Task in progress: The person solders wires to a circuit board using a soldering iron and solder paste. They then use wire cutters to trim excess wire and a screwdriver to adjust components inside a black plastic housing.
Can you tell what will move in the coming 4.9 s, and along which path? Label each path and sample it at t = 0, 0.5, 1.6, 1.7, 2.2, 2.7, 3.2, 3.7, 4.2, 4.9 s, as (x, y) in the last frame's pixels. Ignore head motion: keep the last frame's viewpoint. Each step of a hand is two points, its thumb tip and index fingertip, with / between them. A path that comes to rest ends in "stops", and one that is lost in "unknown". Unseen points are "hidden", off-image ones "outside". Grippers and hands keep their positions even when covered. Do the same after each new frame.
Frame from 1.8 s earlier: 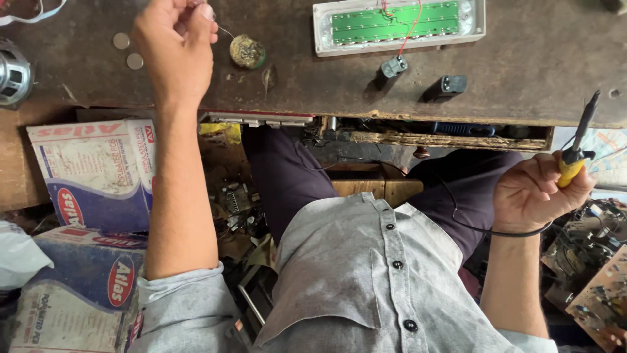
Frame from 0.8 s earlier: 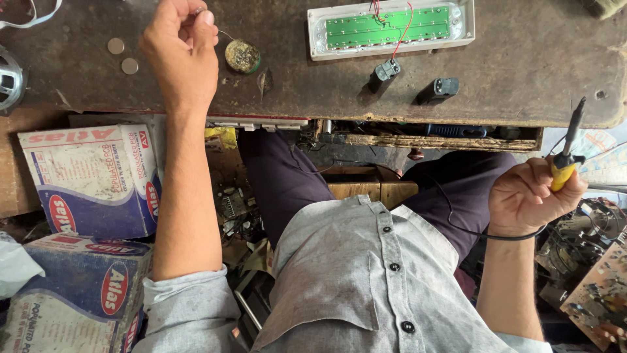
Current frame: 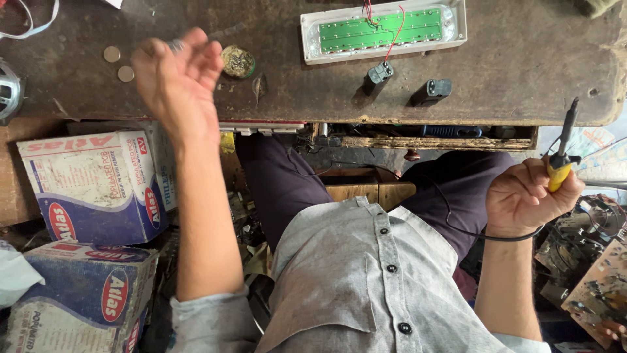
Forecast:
yellow soldering iron: (559, 165) (535, 118) (520, 78) (508, 82) (478, 57) (528, 103) (540, 187) (518, 183) (507, 179) (500, 173)
piece of solder wire: hidden hidden (409, 101) (411, 100) (405, 102) (415, 120) hidden hidden hidden hidden
left hand: (158, 47)/(164, 44) (324, 122)/(317, 121) (394, 118)/(396, 115) (396, 114)/(397, 112) (393, 114)/(392, 114) (404, 125)/(396, 126) (421, 114)/(439, 87) (420, 103)/(412, 103) stops
right hand: (575, 174)/(551, 175) (601, 165)/(553, 148) (431, 108)/(477, 106) (413, 110)/(463, 108) (422, 111)/(459, 91) (486, 145)/(499, 124) (554, 222)/(561, 206) (542, 203)/(538, 196) (522, 192)/(525, 187) (515, 185)/(516, 179)

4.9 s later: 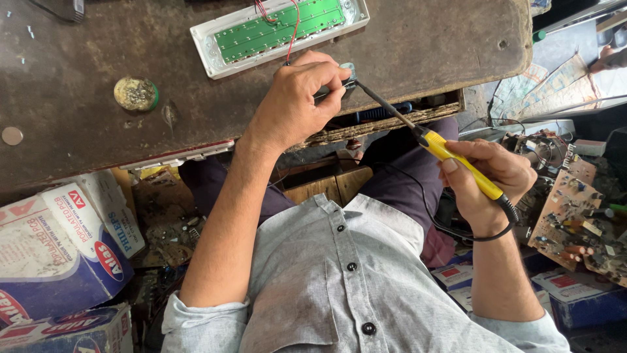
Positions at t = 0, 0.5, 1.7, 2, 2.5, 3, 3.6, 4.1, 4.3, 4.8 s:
yellow soldering iron: (434, 143) (435, 142) (441, 141) (440, 140) (438, 138) (440, 135) (436, 134) (439, 129) (438, 129) (445, 131)
right hand: (449, 152)/(450, 146) (448, 155)/(452, 145) (460, 151)/(458, 148) (459, 149)/(457, 147) (452, 151)/(456, 143) (462, 146)/(461, 140) (456, 147)/(456, 142) (459, 142)/(460, 138) (457, 141)/(460, 136) (470, 144)/(466, 140)

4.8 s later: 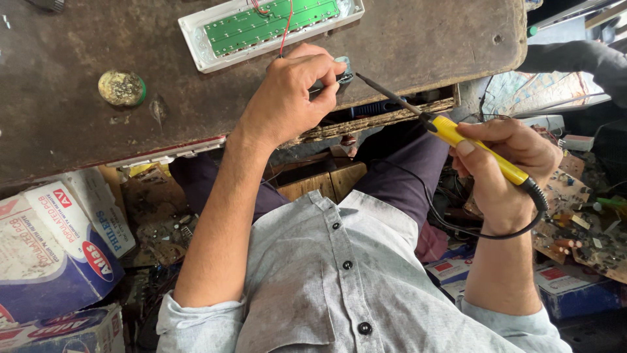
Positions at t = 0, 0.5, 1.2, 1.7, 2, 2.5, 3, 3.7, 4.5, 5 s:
right hand: (468, 141)/(464, 137) (464, 140)/(459, 133) (455, 135)/(456, 130) (468, 133)/(464, 127) (471, 134)/(467, 130) (468, 134)/(463, 130) (465, 134)/(460, 130) (473, 135)/(469, 130) (467, 137)/(461, 131) (461, 143)/(461, 134)

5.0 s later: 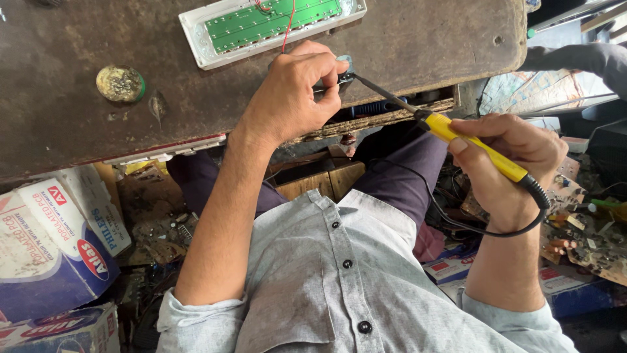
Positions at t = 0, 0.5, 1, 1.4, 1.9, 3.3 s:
yellow soldering iron: (438, 125) (458, 121) (513, 96) (523, 81) (436, 156) hidden
left hand: (332, 86)/(327, 89) (333, 88)/(326, 89) (335, 110)/(325, 104) (167, 131)/(172, 131) (178, 83)/(168, 93) (200, 90)/(189, 104)
right hand: (460, 141)/(461, 133) (481, 132)/(482, 123) (560, 147)/(551, 131) (556, 135)/(533, 107) (426, 164)/(421, 154) (329, 117)/(331, 110)

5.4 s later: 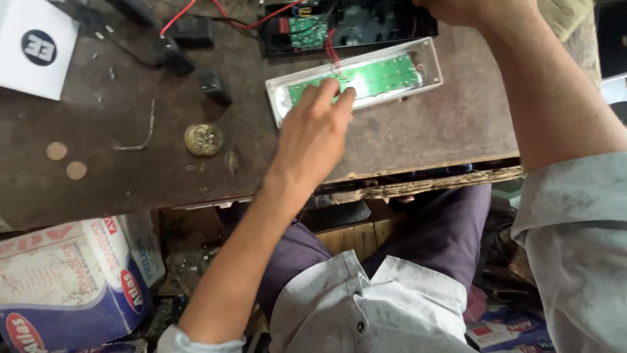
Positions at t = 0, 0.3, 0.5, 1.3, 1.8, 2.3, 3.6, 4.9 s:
white casing with green LED board: (355, 82) (346, 90) (326, 114) (333, 105) stops
black plastic housing with circuit board: hidden (363, 31) (380, 79) (365, 108) (375, 118) (380, 132) (377, 123) (384, 125)
red and black cable leads: (245, 24) (245, 24) (245, 24) (321, 33) hidden hidden hidden hidden
left hand: (343, 109)/(351, 86) (337, 122)/(349, 113) (301, 138)/(305, 138) (299, 50)/(296, 38) unknown

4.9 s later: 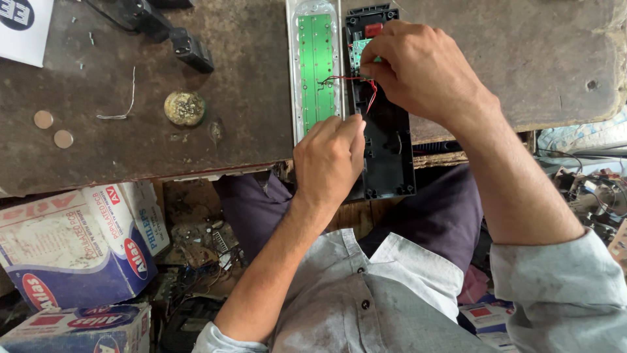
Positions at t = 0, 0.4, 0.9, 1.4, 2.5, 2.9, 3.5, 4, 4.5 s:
left hand: (362, 127)/(358, 120) (367, 123)/(360, 120) (364, 114)/(357, 115) (353, 97)/(348, 93) (360, 93)/(362, 79) (361, 102)/(354, 86) (373, 115)/(369, 84) (371, 106)/(366, 103) (381, 99)/(387, 91)
right hand: (370, 70)/(372, 63) (417, 62)/(418, 52) (411, 122)/(413, 110) (384, 79)/(373, 70) (379, 88)/(383, 78) (402, 74)/(412, 78) (394, 130)/(393, 119) (397, 136)/(400, 124) (414, 118)/(431, 88)

